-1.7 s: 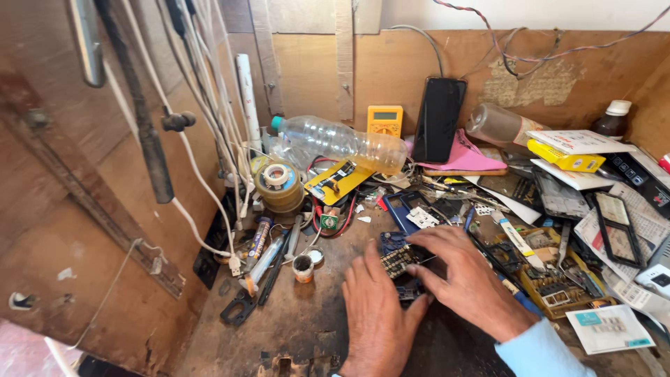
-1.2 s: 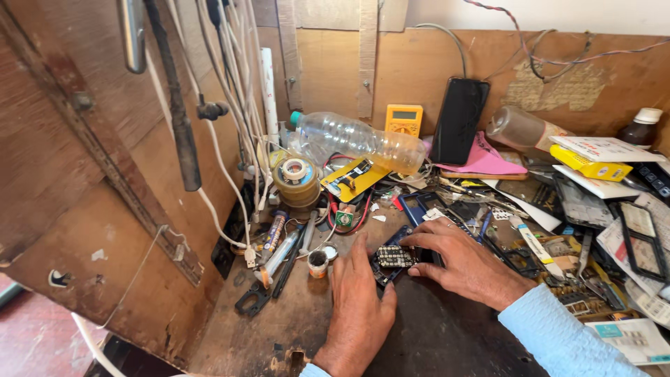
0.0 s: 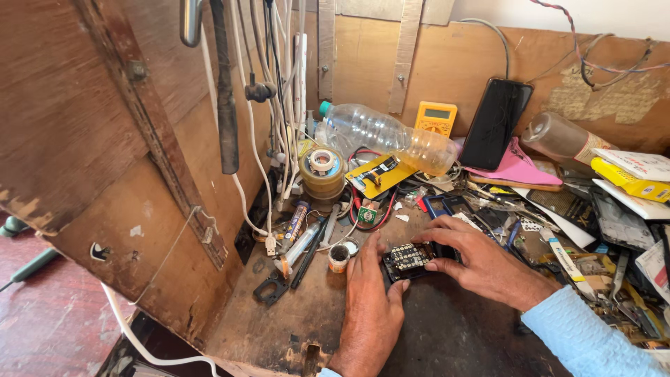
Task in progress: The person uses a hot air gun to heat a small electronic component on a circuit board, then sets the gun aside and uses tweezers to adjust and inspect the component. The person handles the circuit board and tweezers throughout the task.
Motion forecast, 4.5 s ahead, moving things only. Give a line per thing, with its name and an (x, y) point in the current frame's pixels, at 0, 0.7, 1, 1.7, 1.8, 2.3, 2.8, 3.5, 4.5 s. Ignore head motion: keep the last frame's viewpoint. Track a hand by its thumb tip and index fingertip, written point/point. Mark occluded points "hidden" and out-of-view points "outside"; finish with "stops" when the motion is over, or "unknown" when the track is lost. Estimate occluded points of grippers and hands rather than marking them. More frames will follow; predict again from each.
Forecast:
left hand: (403, 286)/(375, 232) (390, 274)/(369, 232) (389, 276)/(368, 235) (401, 285)/(374, 232) (400, 284)/(374, 232) (398, 286)/(373, 231) (398, 286)/(372, 232) (397, 284)/(372, 231) (406, 288)/(380, 238)
right hand: (428, 268)/(413, 239) (427, 270)/(418, 242) (426, 270)/(419, 241) (427, 270)/(415, 239) (427, 271)/(415, 240) (427, 273)/(416, 245) (426, 276)/(414, 245) (418, 283)/(408, 247) (482, 252)/(485, 226)

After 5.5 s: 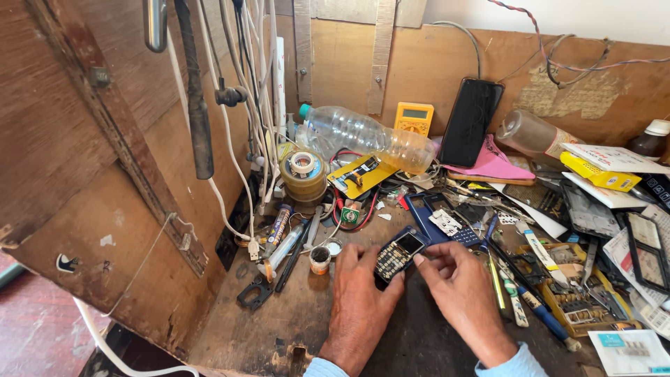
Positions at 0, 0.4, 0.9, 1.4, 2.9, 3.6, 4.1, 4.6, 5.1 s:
opened keypad phone with exposed circuit board: (398, 256) (409, 250) (416, 253) (406, 251) (396, 247) (395, 250) (401, 249) (412, 247) (417, 249)
left hand: (400, 276)/(377, 246) (409, 282)/(387, 253) (409, 261)/(408, 251) (402, 260)/(399, 253) (397, 254)/(375, 214) (390, 241)/(371, 221) (378, 232)/(374, 220) (385, 240)/(381, 231) (384, 247)/(383, 236)
right hand: (419, 258)/(430, 255) (409, 254)/(410, 263) (417, 255)/(415, 262) (421, 268)/(417, 257) (519, 262)/(524, 259) (417, 265)/(435, 247) (396, 269)/(420, 256) (407, 265)/(430, 256) (417, 265)/(441, 255)

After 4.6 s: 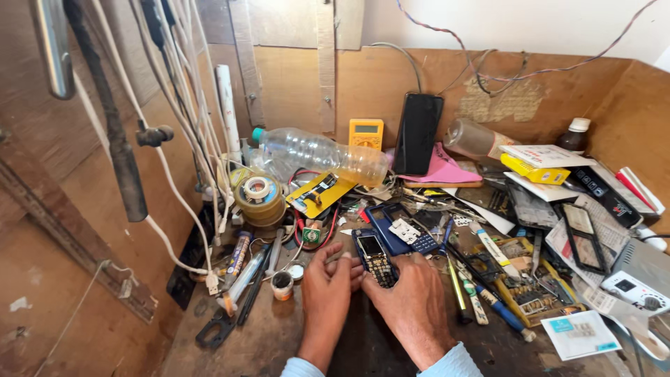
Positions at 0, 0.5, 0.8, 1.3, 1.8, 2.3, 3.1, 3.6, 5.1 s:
opened keypad phone with exposed circuit board: (374, 258) (379, 259) (378, 260) (378, 260) (378, 260) (378, 260) (378, 260) (378, 260) (356, 249)
metal tweezers: (537, 249) (537, 249) (537, 249) (539, 244) (556, 246) (554, 208) (431, 269) (404, 247) (432, 248)
left hand: (346, 254)/(343, 245) (346, 261)/(345, 250) (347, 262)/(345, 252) (348, 265)/(345, 251) (348, 263)/(346, 251) (356, 268)/(349, 252) (341, 257)/(343, 245) (342, 255)/(342, 243) (361, 252)/(343, 225)
right hand: (368, 277)/(390, 264) (378, 275)/(400, 263) (447, 262)/(454, 259) (531, 261)/(547, 257) (541, 250)/(550, 240) (587, 230)/(586, 230) (437, 272)/(422, 270) (375, 276)/(405, 269) (422, 247)/(418, 242)

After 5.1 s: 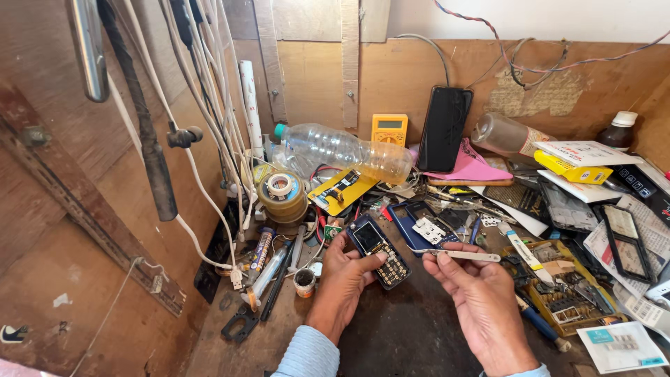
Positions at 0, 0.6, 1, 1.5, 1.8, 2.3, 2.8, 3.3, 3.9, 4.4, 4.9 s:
metal tweezers: (459, 254) (447, 249) (438, 248) (434, 248) (434, 248) (434, 249) (433, 251) (446, 259) (421, 268) (400, 256) (398, 254)
right hand: (448, 254)/(444, 247) (428, 246)/(424, 239) (419, 243)/(414, 235) (416, 244)/(410, 235) (416, 244)/(411, 235) (421, 244)/(414, 237) (422, 247)/(412, 240) (427, 251)/(424, 241) (427, 279)/(423, 267) (404, 252)/(402, 254) (401, 251)/(399, 254)

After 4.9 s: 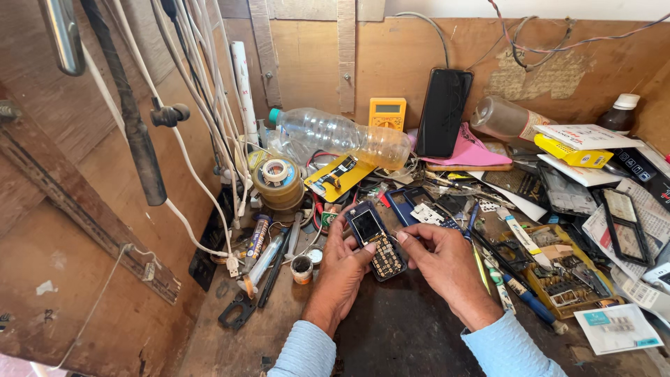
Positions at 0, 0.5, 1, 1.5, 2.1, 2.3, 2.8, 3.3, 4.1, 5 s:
opened keypad phone with exposed circuit board: (375, 241) (376, 242) (379, 244) (383, 246) (386, 247) (387, 248) (387, 249) (390, 252) (385, 245) (389, 249)
metal tweezers: (396, 239) (394, 240) (396, 243) (399, 244) (403, 248) (403, 250) (406, 248) (425, 268) (432, 246) (415, 245)
left hand: (373, 246)/(354, 206) (373, 247)/(355, 209) (383, 247)/(357, 212) (389, 249)/(364, 215) (393, 249)/(376, 220) (394, 250)/(376, 222) (393, 250)/(374, 224) (397, 258)/(383, 230) (389, 251)/(386, 230) (390, 263)/(394, 237)
right hand: (399, 236)/(397, 239) (399, 239)/(396, 241) (400, 241)/(402, 237) (403, 244)/(404, 242) (409, 244)/(412, 248) (410, 249)/(416, 250) (412, 249)/(416, 248) (427, 264)/(434, 270) (402, 249)/(405, 253) (392, 254)/(399, 259)

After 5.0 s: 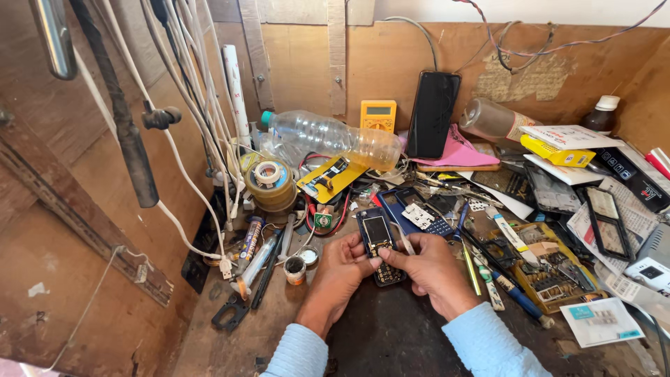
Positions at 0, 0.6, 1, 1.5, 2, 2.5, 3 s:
opened keypad phone with exposed circuit board: (380, 246) (394, 238) (379, 242) (375, 243) (377, 246) (380, 245) (385, 258)
metal tweezers: (405, 242) (434, 239) (435, 257) (438, 254) (435, 255) (434, 257) (467, 228)
left hand: (380, 260)/(384, 234) (391, 266)/(387, 238) (374, 259)/(369, 247) (385, 271)/(357, 241) (389, 266)/(363, 234) (392, 267)/(366, 237) (399, 289)/(373, 253)
right hand: (382, 251)/(390, 256) (398, 244)/(407, 248) (408, 245)/(407, 252) (410, 255)/(409, 256) (406, 258)/(407, 257) (407, 256)/(408, 257) (462, 246)/(452, 244)

